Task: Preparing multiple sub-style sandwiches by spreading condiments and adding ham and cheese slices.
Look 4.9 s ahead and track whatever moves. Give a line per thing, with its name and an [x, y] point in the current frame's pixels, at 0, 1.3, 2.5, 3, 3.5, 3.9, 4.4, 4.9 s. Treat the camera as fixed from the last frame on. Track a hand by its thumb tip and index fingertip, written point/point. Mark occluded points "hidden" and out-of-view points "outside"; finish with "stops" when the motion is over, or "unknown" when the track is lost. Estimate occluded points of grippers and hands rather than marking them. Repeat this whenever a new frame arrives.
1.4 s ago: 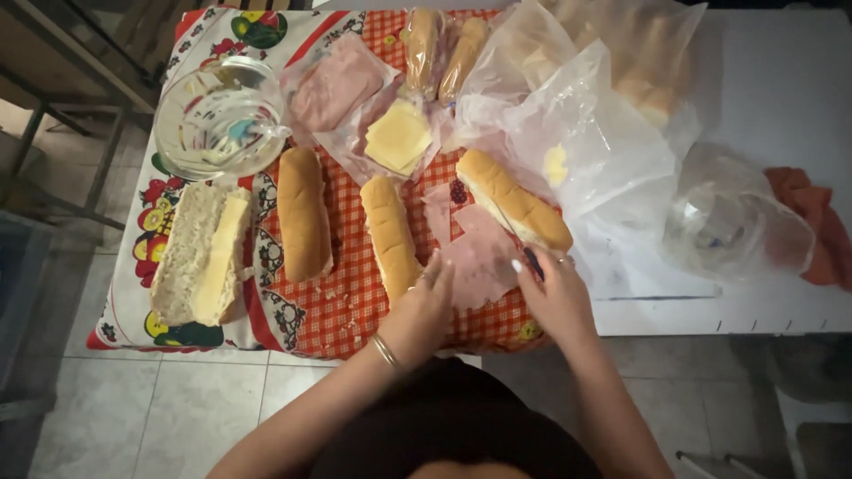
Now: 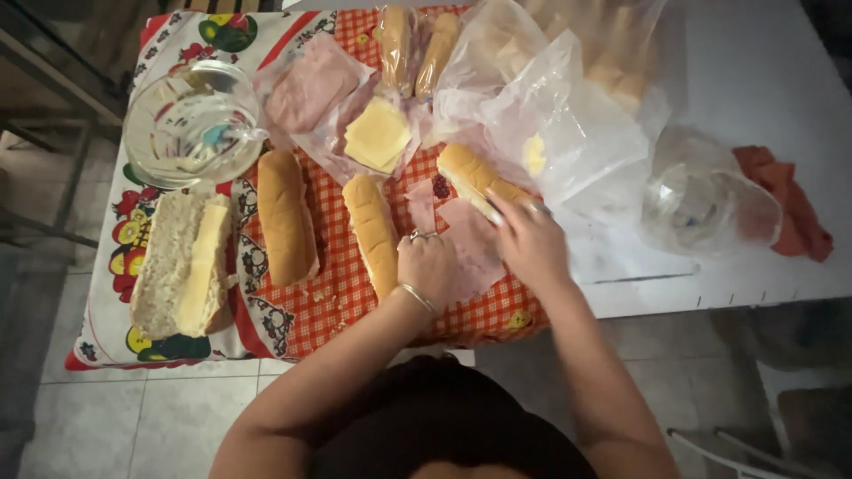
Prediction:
strip of ham: [449, 270] [374, 321] [223, 353] [186, 314] [183, 270] [179, 286] [179, 294] [184, 299]
strip of ham: [465, 255] [448, 221] [205, 239] [194, 234] [199, 225] stops
left hand: [445, 254]/[444, 256] [354, 337]/[343, 309] [200, 365]/[190, 339] [170, 326]/[150, 295] [174, 287]/[145, 266] [177, 305]/[146, 289] [186, 330]/[176, 302] [205, 299]/[201, 284]
right hand: [501, 220]/[488, 191] [450, 228]/[458, 233] [175, 212]/[187, 220] [166, 211]/[166, 205] [231, 233]/[219, 228] [188, 280]/[171, 285] [200, 295]/[190, 306] [428, 180]/[416, 182]

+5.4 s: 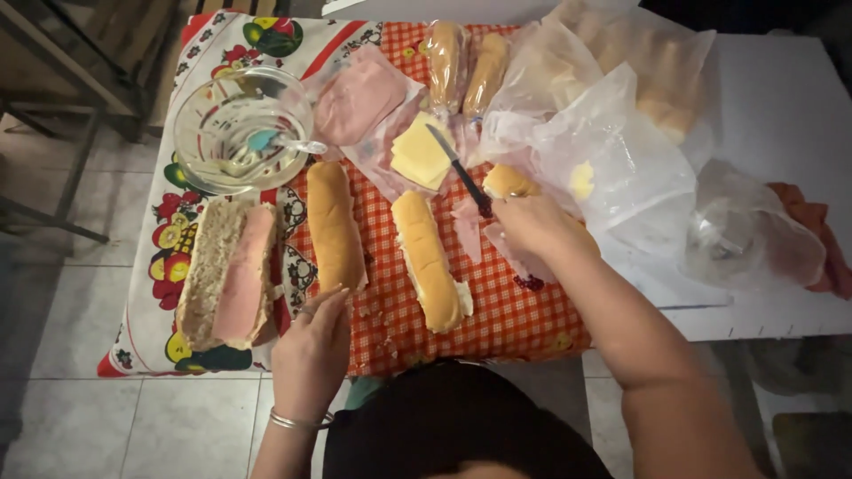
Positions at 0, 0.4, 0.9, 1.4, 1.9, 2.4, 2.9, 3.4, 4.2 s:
split sub roll with cheese: [228, 273] [228, 273] [228, 273] [228, 273] [228, 273] [230, 272] [249, 271] [253, 258] [258, 266]
strip of ham: [516, 250] [475, 236] [205, 285] [223, 275] [245, 253] [253, 243] [253, 243] hidden hidden
left hand: [344, 310]/[344, 294] [336, 339]/[335, 322] [323, 397]/[322, 364] [289, 375]/[284, 357] [292, 372]/[292, 351] [176, 319]/[150, 305] [205, 264]/[212, 261] [267, 262]/[243, 254] [267, 259]/[254, 263]
right hand: [513, 232]/[505, 227] [482, 238]/[487, 232] [190, 274]/[201, 272] [194, 260]/[201, 259] [234, 222]/[244, 224] [254, 213]/[259, 200] [274, 180]/[271, 176] [286, 213]/[284, 206] [521, 250]/[522, 235]

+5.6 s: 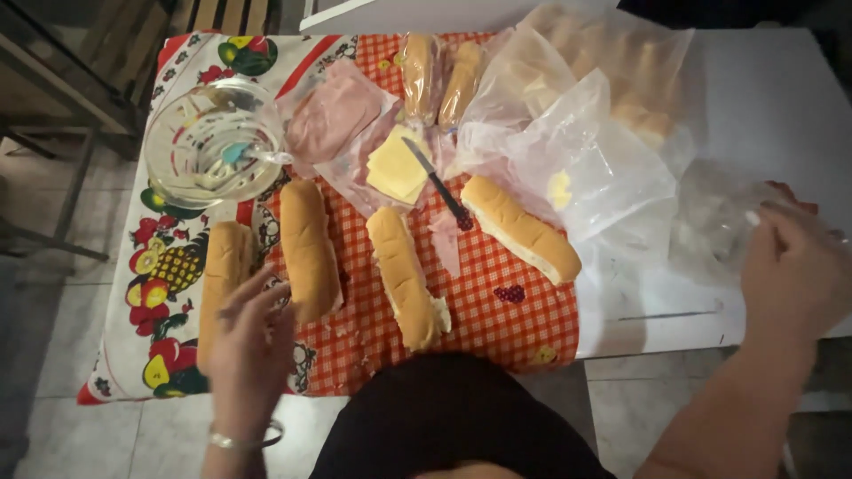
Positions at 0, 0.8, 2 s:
small clear plastic sandwich bag: hidden [391, 324] [373, 348]
left hand: [299, 310]/[289, 293] [395, 299]/[396, 319] [337, 340]/[344, 358]
right hand: [773, 230]/[755, 225] [416, 346]/[401, 281] [432, 311]/[423, 251]

